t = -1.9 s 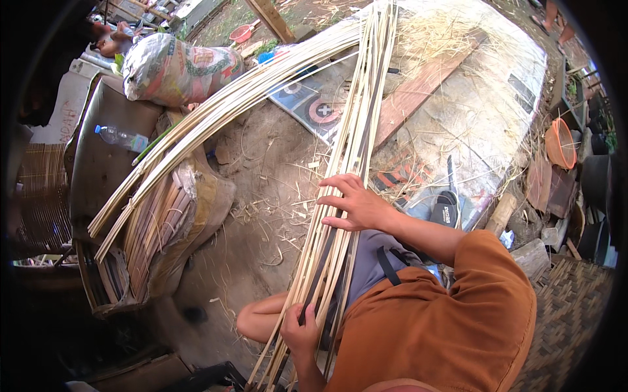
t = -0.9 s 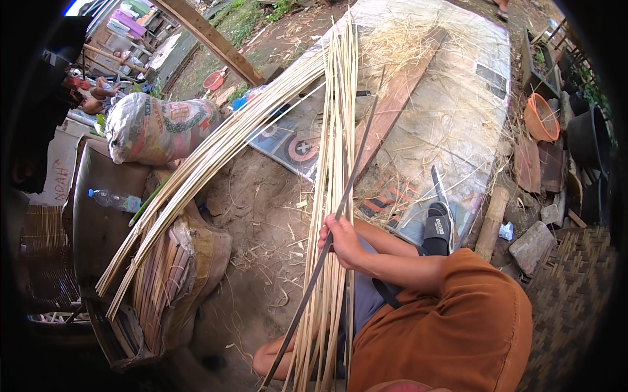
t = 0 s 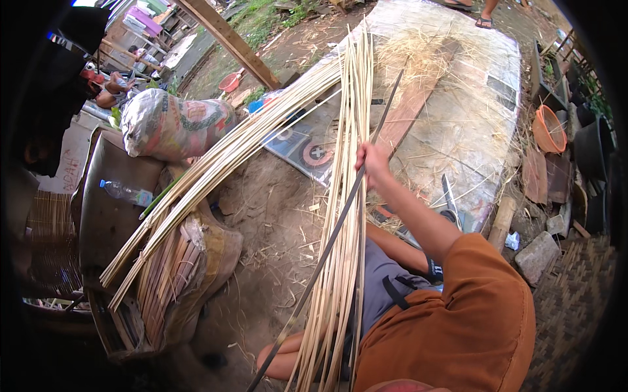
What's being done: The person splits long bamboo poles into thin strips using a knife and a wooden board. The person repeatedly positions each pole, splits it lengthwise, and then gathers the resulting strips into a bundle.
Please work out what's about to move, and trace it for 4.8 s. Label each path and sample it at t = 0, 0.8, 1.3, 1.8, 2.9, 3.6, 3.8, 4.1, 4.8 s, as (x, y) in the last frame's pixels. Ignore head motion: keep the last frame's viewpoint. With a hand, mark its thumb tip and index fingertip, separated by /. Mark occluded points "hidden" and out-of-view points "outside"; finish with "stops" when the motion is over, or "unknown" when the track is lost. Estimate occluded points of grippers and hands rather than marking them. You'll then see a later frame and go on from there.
bundle of long pale bamboo strips: (342, 216) (342, 216) (340, 264) (348, 271) (345, 232) (340, 271) (337, 281) (329, 314) (338, 316)
long dark bamboo strip: (341, 218) (307, 231) hidden hidden hidden hidden hidden hidden hidden
left hand: outside outside (306, 345)/(308, 347) (340, 340)/(336, 332) (325, 320)/(324, 322) outside outside outside outside
right hand: (364, 145)/(360, 149) (322, 116)/(324, 119) (363, 203)/(361, 199) (359, 266)/(361, 260) (350, 278)/(348, 272) (352, 258)/(351, 255) (343, 273)/(339, 269) (320, 310)/(301, 298) (324, 327)/(318, 311)

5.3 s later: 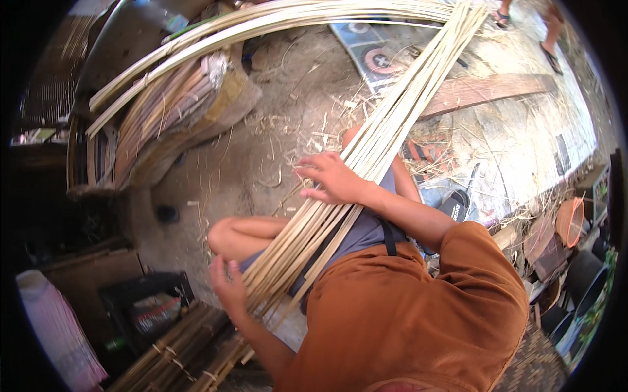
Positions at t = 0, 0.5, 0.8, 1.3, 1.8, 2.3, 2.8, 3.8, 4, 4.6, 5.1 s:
bundle of long pale bamboo strips: (361, 167) (386, 136) (390, 138) (388, 98) (434, 126) (464, 151) (427, 178) (382, 209) (390, 210) (393, 211) (378, 225)
left hand: (232, 263)/(218, 256) (332, 236)/(302, 202) (338, 258)/(309, 221) (267, 267)/(253, 246) (263, 246)/(263, 240) (342, 224)/(328, 207) (365, 230)/(359, 195) (234, 233)/(251, 222) (217, 242)/(223, 227) (200, 274)/(223, 262) (183, 275)/(204, 254)
right hand: (304, 193)/(301, 168) (410, 116)/(392, 114) (402, 115)/(382, 117) (357, 133)/(338, 132) (380, 164)/(364, 157) (480, 135)/(467, 132) (468, 142)/(502, 143) (339, 258)/(320, 213) (337, 255)/(316, 220) (333, 261)/(298, 233) (307, 277)/(275, 255)

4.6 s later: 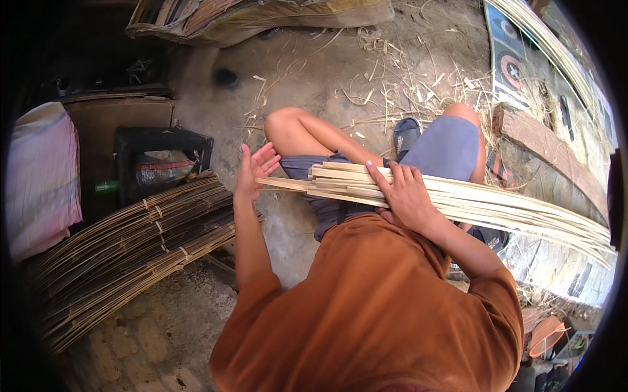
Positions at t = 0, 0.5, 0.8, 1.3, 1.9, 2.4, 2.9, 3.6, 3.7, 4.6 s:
bundle of long pale bamboo strips: (461, 202) (448, 205) (445, 202) (449, 200) (443, 200) (478, 210) (507, 219) (548, 213) (565, 213) (541, 222)
left hand: (237, 146)/(267, 146) (223, 138)/(257, 127) (255, 141)/(276, 130) (256, 143)/(263, 134) (240, 151)/(250, 144) (250, 149)/(263, 138) (397, 220)/(407, 172) (366, 151)/(369, 128) (375, 151)/(377, 128) (407, 187)/(413, 160)
right hand: (381, 208)/(372, 161) (350, 208)/(335, 167) (337, 207)/(318, 171) (346, 189)/(350, 179) (328, 190)/(330, 180) (325, 209)/(324, 167) (532, 217)/(544, 237) (568, 219)/(563, 204) (585, 223)/(581, 204) (552, 217)/(549, 205)

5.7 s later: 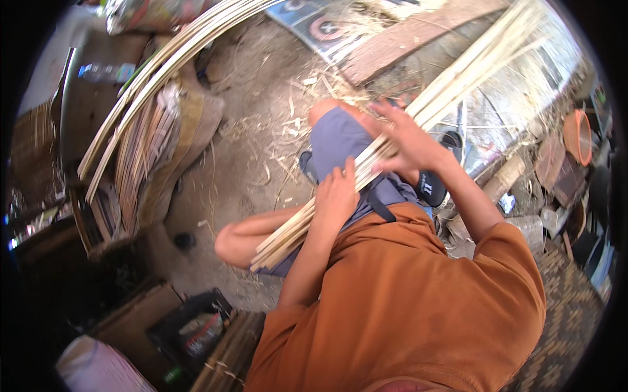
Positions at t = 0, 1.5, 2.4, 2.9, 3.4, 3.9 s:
bundle of long pale bamboo strips: (417, 116) (379, 153) (374, 155) (372, 155) (374, 153) (366, 155)
left hand: (356, 192)/(349, 161) (299, 238)/(293, 236) (305, 239)/(300, 234) (305, 238)/(299, 235) (305, 237)/(299, 233) (284, 237)/(275, 234)
right hand: (378, 164)/(368, 117) (318, 214)/(316, 209) (302, 206)/(307, 202) (307, 213)/(311, 208) (303, 215)/(301, 210) (297, 207)/(300, 212)

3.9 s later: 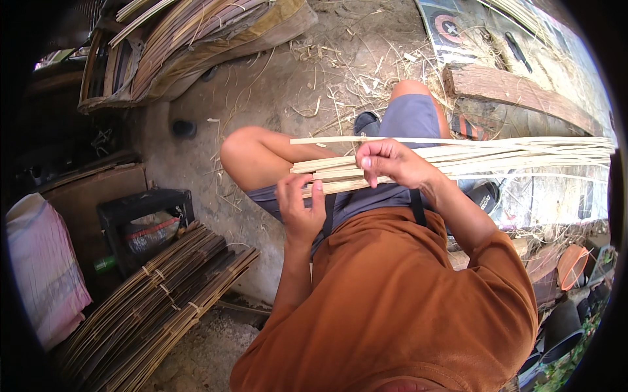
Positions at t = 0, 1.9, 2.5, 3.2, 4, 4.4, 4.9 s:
bundle of long pale bamboo strips: (451, 158) (477, 159) (478, 161) (487, 160) (487, 157) (487, 155) (504, 150)
left hand: (320, 183)/(312, 174) (388, 191)/(393, 171) (387, 195)/(393, 178) (378, 173)/(367, 171) (372, 157)/(359, 140) (376, 195)/(360, 159) (338, 180)/(344, 144)
right hand: (361, 162)/(358, 168) (474, 180)/(471, 179) (458, 178)/(454, 179) (451, 167)/(443, 166) (465, 159)/(458, 165) (505, 145)/(492, 137) (506, 134)/(495, 125)

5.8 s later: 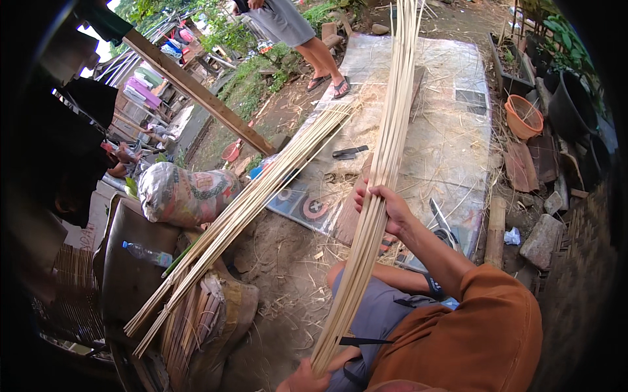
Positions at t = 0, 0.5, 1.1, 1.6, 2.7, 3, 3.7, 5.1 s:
bundle of long pale bamboo strips: (379, 194) (389, 238) (383, 242) (393, 230) (408, 239) (403, 257) (409, 260) (415, 248)
thin bamboo tying strip: hidden hidden hidden hidden (512, 271) (512, 271) (503, 303) (412, 286)
left hand: (329, 367)/(310, 353) (349, 356)/(330, 339) (335, 349)/(321, 338) (338, 363)/(322, 348) (409, 279)/(407, 282) (407, 278)/(406, 283) (415, 277)/(414, 283) (419, 274)/(417, 269)
right hand: (372, 189)/(366, 182) (400, 188)/(389, 189) (382, 323)/(385, 326) (410, 193)/(387, 205) (408, 240)/(400, 248) (509, 251)/(512, 254) (493, 317)/(495, 313) (427, 272)/(423, 270)

